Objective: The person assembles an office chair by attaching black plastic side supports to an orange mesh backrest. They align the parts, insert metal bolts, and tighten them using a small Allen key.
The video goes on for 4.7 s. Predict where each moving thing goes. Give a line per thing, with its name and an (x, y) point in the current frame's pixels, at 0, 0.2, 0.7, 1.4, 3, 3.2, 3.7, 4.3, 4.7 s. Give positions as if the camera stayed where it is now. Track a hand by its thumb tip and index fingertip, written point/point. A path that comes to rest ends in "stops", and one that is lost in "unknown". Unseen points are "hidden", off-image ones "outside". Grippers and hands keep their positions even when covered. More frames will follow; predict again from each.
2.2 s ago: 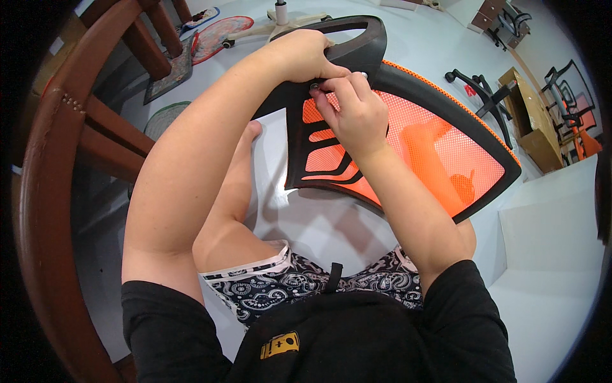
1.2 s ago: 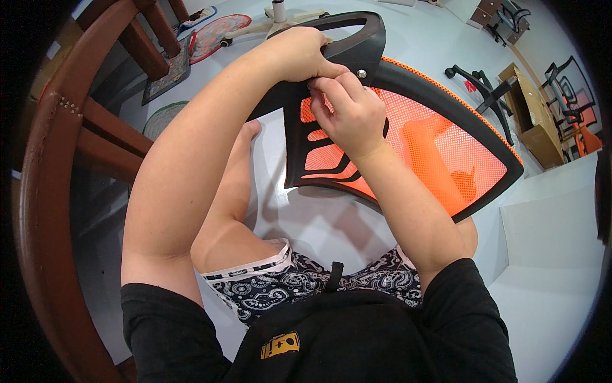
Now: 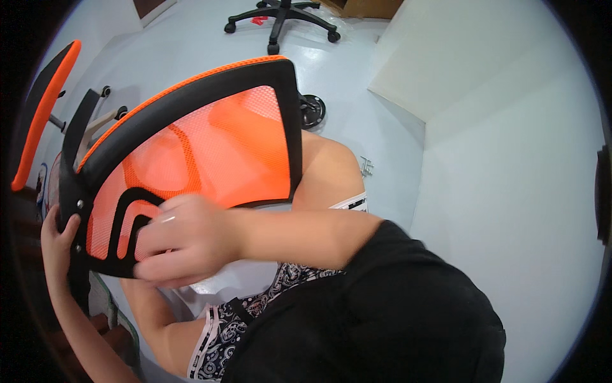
orange mesh chair backrest: (196, 158) (190, 166) (173, 193) (185, 182) (151, 189) (151, 185) (151, 186) (150, 189) (148, 191)
black plastic side support: (71, 191) (65, 201) (57, 251) (76, 255) (91, 277) (90, 274) (90, 275) stops
silver Allen key: (366, 160) (365, 161) (364, 161) (315, 64) (105, 277) (103, 273) (104, 276) (110, 282) (111, 282)
silver metal bolt: (78, 249) (74, 259) (83, 305) (106, 305) (127, 312) stops
silver metal bolt: (80, 203) (72, 216) (69, 268) (94, 262) (101, 267) (100, 265) (101, 266) (105, 263) (106, 265)
left hand: (71, 216)/(57, 204) (66, 227)/(55, 214) (68, 275)/(55, 262) (92, 276)/(76, 269) (108, 283)/(96, 294) (108, 282)/(95, 291) (108, 282)/(97, 292) (109, 281)/(98, 290) (88, 285)/(96, 290)
right hand: (162, 279)/(146, 271) (347, 116)/(344, 114) (365, 174)/(361, 172) (306, 75)/(316, 66) (118, 260)/(112, 257) (117, 254)/(109, 252) (118, 263)/(117, 257) (123, 285)/(122, 275) (122, 286)/(124, 277)

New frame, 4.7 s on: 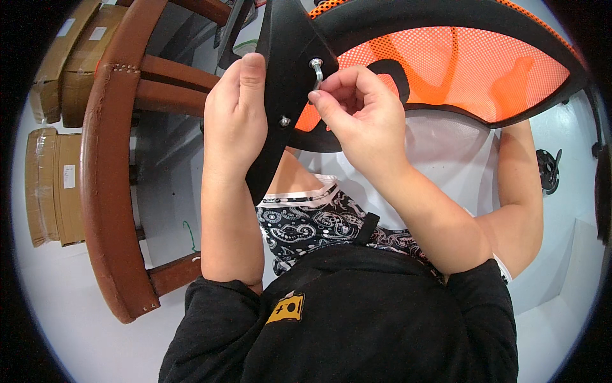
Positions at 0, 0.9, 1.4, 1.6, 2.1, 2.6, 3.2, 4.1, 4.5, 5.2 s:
orange mesh chair backrest: (440, 67) (449, 69) (470, 72) (486, 81) (485, 85) (485, 83) (478, 83) (480, 88) (478, 88) (464, 87)
black plastic side support: (287, 57) (296, 66) (315, 79) (332, 85) (336, 90) (335, 92) (334, 99) (338, 106) (337, 104) (335, 97)
silver Allen key: (318, 83) (320, 94) (354, 121) (371, 133) (348, 141) (397, 134) (380, 157) (387, 159) (395, 170) (353, 195)
silver metal bolt: (285, 122) (295, 132) (325, 161) (341, 175) (347, 184) (344, 186) (345, 193) (348, 198) (348, 194) (345, 177)
silver metal bolt: (316, 63) (327, 71) (357, 100) (373, 109) (388, 116) (377, 119) (376, 130) (379, 135) (380, 130) (384, 102)
left hand: (270, 57)/(266, 69) (261, 70)/(284, 75) (307, 168)/(298, 85) (319, 181)/(307, 96) (333, 192)/(320, 104) (331, 188)/(323, 100) (328, 196)/(322, 108) (330, 202)/(324, 110) (333, 199)/(324, 106) (330, 177)/(325, 89)
right hand: (310, 96)/(321, 92) (307, 100)/(336, 96) (321, 151)/(329, 129) (342, 163)/(352, 145) (348, 143)/(363, 128) (422, 110)/(409, 103) (373, 176)/(379, 167) (377, 171)/(387, 166) (380, 185)/(391, 176) (376, 197)/(363, 192)

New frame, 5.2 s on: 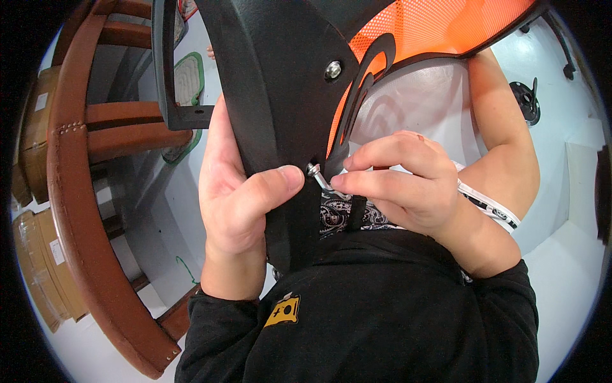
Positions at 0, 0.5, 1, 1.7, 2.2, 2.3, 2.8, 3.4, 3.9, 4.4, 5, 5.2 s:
black plastic side support: (273, 81) (274, 83) (274, 83) (275, 82) (276, 82) (277, 84) (278, 87) (276, 86) (278, 92) (283, 95) stops
silver Allen key: (328, 188) (329, 185) (327, 185) (334, 185) (331, 185) (332, 187) (331, 193) (328, 215) (357, 185) (333, 191) (360, 183) (349, 187)
silver metal bolt: (313, 169) (315, 173) (314, 171) (313, 170) (315, 172) (314, 174) (319, 178) (316, 179) (318, 179) (324, 183) (331, 177) (331, 177)
silver metal bolt: (333, 70) (335, 75) (334, 72) (333, 73) (333, 73) (333, 75) (338, 82) (333, 81) (339, 81) (348, 89) (355, 89) (354, 86)
right hand: (356, 182)/(337, 182) (363, 193)/(344, 183) (364, 194)/(344, 181) (349, 180)/(338, 170) (328, 192)/(339, 180) (327, 194)/(341, 180) (325, 211)/(336, 195) (327, 216)/(332, 204) (375, 198)/(344, 196) (374, 196)/(351, 201) (379, 200)/(355, 188) (382, 188)/(361, 171)

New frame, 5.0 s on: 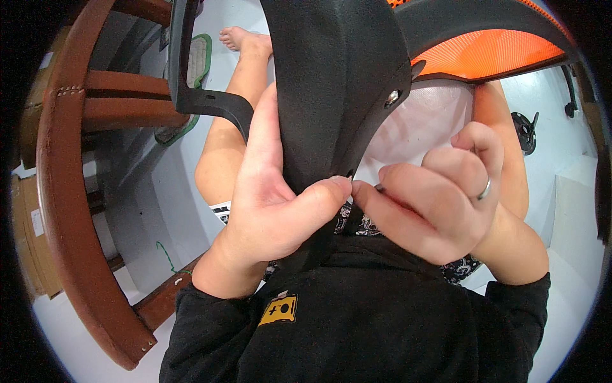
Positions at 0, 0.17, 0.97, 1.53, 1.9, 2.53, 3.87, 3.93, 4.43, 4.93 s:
orange mesh chair backrest: (469, 50) (469, 51) (461, 64) (461, 67) (467, 66) (469, 63) (469, 70) (469, 73) (464, 67) (465, 69)
black plastic side support: (325, 91) (324, 90) (310, 86) (314, 89) (317, 89) (318, 91) (319, 96) (318, 99) (316, 92) (317, 93)
silver Allen key: (377, 189) (364, 191) (336, 196) (348, 201) (360, 192) (347, 192) (348, 199) (349, 203) (350, 194) (351, 197)
silver metal bolt: (349, 179) (347, 178) (328, 181) (339, 181) (335, 181) (339, 183) (343, 188) (341, 192) (339, 184) (341, 185)
silver metal bolt: (392, 99) (391, 95) (367, 94) (374, 92) (379, 93) (381, 97) (381, 103) (380, 106) (376, 99) (375, 100)
left hand: (343, 186)/(295, 69) (341, 185)/(295, 69) (318, 189)/(286, 81) (325, 187)/(291, 79) (330, 186)/(291, 75) (333, 191)/(294, 75) (333, 195)/(291, 80) (332, 199)/(289, 82) (332, 195)/(291, 82) (327, 194)/(291, 84)
right hand: (390, 207)/(374, 193) (393, 196)/(381, 177) (336, 213)/(352, 200) (357, 211)/(356, 200) (371, 210)/(358, 203) (373, 208)/(364, 204) (377, 222)/(366, 227) (379, 223)/(370, 230) (371, 208)/(370, 217) (379, 216)/(371, 221)

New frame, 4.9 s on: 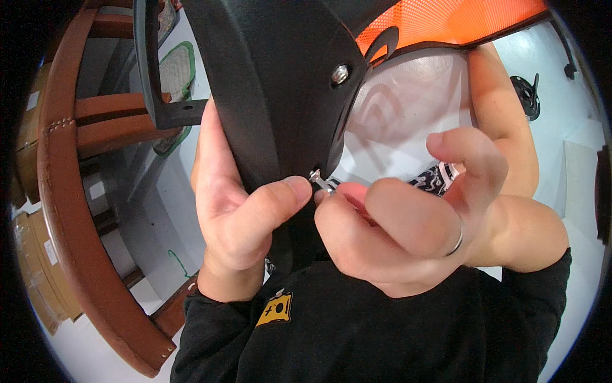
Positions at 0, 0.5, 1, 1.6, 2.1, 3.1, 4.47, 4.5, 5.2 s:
orange mesh chair backrest: (440, 21) (429, 26) (436, 26) (434, 30) (432, 31) (435, 31) (439, 40) (439, 40) (434, 34)
black plastic side support: (272, 80) (265, 78) (267, 83) (270, 85) (268, 87) (271, 89) (273, 98) (273, 98) (269, 92)
silver Allen key: (328, 189) (319, 184) (326, 189) (324, 192) (336, 182) (323, 190) (330, 201) (332, 200) (323, 196)
silver metal bolt: (339, 75) (329, 70) (336, 74) (338, 77) (335, 75) (340, 80) (344, 87) (343, 87) (338, 82)
left hand: (296, 189)/(249, 77) (290, 186)/(239, 78) (296, 191)/(243, 74) (293, 185)/(247, 79) (295, 191)/(241, 78) (300, 197)/(246, 80) (302, 206)/(249, 88) (302, 207)/(249, 88) (293, 198)/(241, 86)
right hand: (364, 207)/(353, 213) (343, 198)/(334, 202) (362, 180)/(351, 174) (333, 204)/(338, 193) (351, 198)/(346, 188) (359, 206)/(341, 202) (360, 201)/(352, 193) (359, 197)/(353, 190) (334, 207)/(337, 201)

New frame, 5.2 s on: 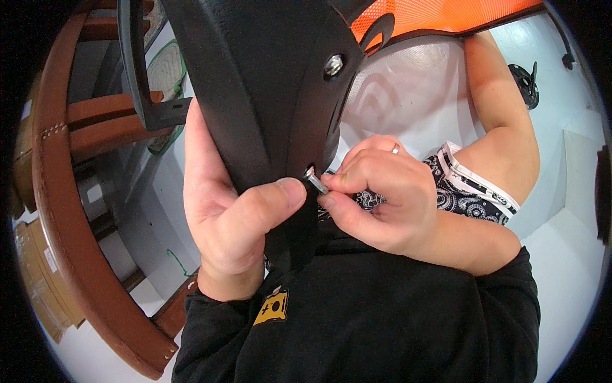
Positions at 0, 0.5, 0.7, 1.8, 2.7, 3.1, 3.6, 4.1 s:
silver Allen key: (321, 188) (337, 192) (323, 192) (333, 176) (322, 186) (324, 194) (324, 190) (324, 184)
right hand: (334, 199)/(336, 192) (340, 202)/(344, 196) (351, 196)/(341, 190) (335, 182)/(353, 163) (322, 198)/(324, 179) (336, 198)/(334, 187) (356, 199)/(340, 189) (364, 204)/(346, 189)

